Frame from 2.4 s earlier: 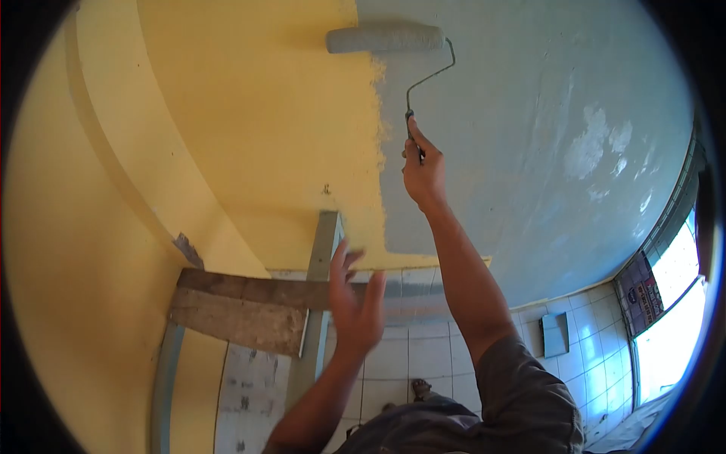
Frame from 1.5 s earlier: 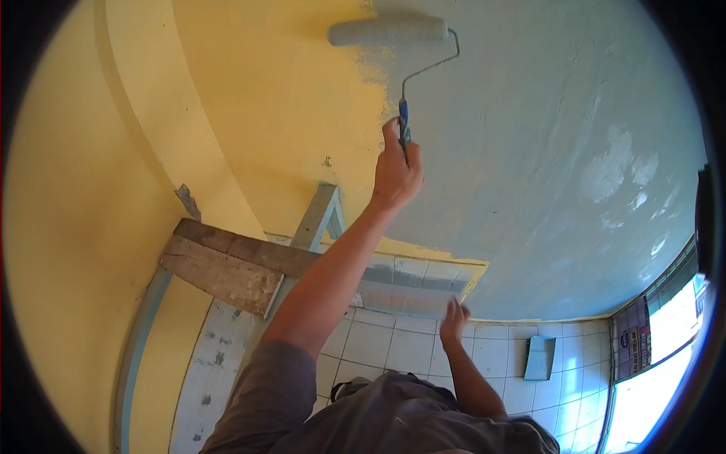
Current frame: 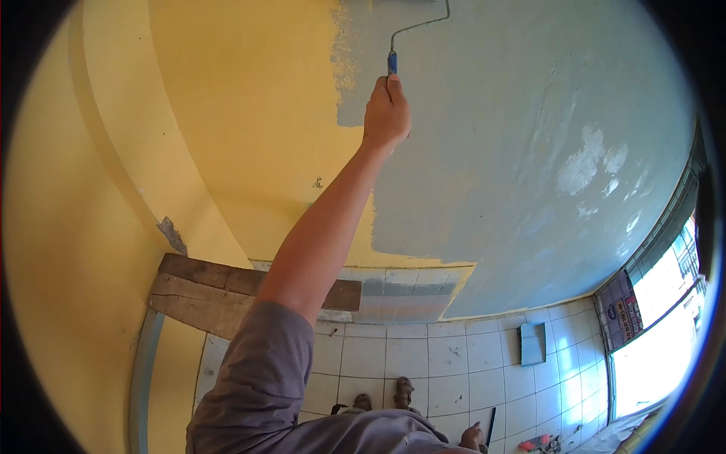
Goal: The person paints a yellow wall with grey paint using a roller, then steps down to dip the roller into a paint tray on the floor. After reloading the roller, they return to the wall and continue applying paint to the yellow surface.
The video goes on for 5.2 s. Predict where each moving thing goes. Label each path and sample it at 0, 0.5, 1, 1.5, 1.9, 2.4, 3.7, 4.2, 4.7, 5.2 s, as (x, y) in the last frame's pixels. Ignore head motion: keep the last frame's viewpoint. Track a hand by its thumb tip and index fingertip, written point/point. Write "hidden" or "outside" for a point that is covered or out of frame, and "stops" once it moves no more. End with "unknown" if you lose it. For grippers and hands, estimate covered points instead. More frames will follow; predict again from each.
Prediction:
paint roller with blue handle: (402, 1) (378, 92) (379, 40) outside outside outside outside outside outside outside
left hand: (394, 78)/(402, 92) (390, 188)/(395, 199) (393, 134)/(402, 154) (399, 27)/(412, 51) (399, 35)/(414, 61) (329, 197)/(298, 155) (271, 409)/(256, 391) (266, 406)/(256, 388) (259, 402)/(253, 386) (258, 398)/(250, 382)
right hand: (476, 421)/(473, 430) (485, 421)/(486, 427) (487, 418)/(494, 419) (499, 276)/(514, 253) (394, 77)/(416, 45) (389, 25)/(402, 1) outside (400, 60)/(408, 27) outside outside

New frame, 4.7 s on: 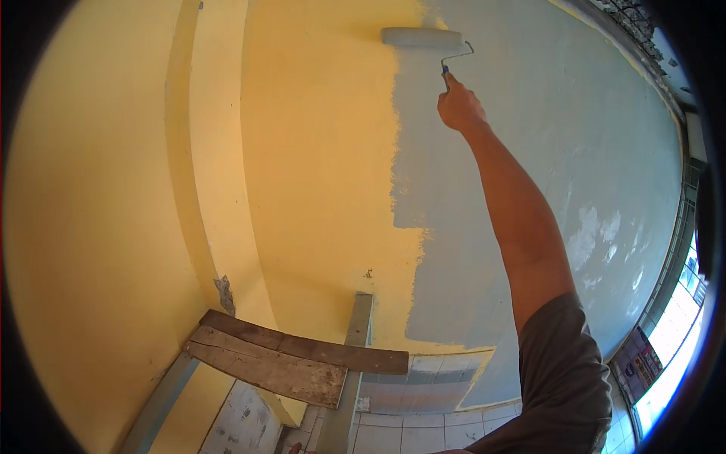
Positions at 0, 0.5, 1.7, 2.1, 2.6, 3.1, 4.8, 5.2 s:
paint roller with blue handle: (422, 39) (423, 55) (421, 45) (422, 37) (427, 37) (433, 37) hidden (431, 78)
left hand: (312, 445)/(300, 435) (308, 444)/(296, 433) (303, 442)/(293, 434) (309, 429)/(300, 422) (323, 419)/(313, 412) (308, 396)/(311, 389) unknown
right hand: (447, 94)/(449, 75) (443, 124)/(448, 102) (438, 126)/(445, 103) (437, 103)/(445, 82) (440, 106)/(447, 85) (449, 85)/(451, 70) unknown

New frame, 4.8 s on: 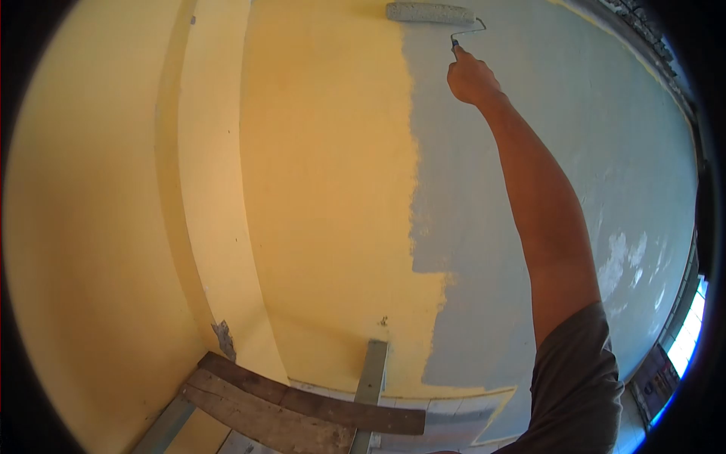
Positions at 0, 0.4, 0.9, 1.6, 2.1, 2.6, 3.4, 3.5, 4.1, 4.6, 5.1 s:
paint roller with blue handle: hidden (457, 97) (437, 230) (427, 311) (427, 294) (426, 271) (425, 269) (427, 276) (454, 296) (455, 281) (453, 285)

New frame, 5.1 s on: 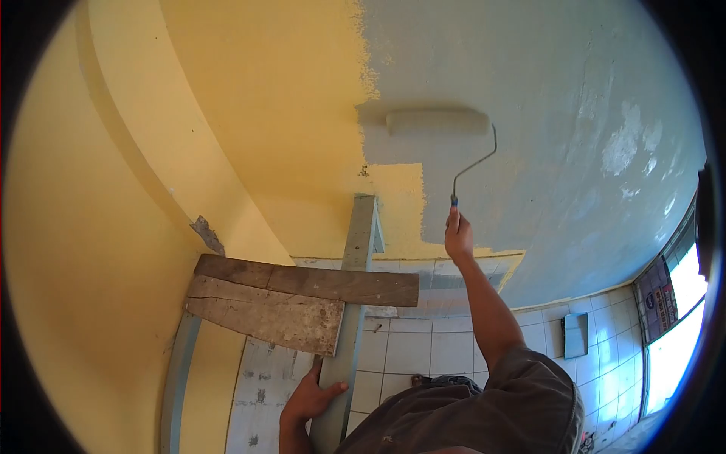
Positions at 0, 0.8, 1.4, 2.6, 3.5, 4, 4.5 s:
paint roller with blue handle: (438, 123) (401, 39) (409, 107) outside (382, 5) outside hidden
right hand: (453, 207)/(448, 226) (423, 130)/(425, 159) (425, 190)/(428, 204) (410, 69)/(417, 95) (399, 91)/(404, 115) (397, 56)/(407, 39) outside

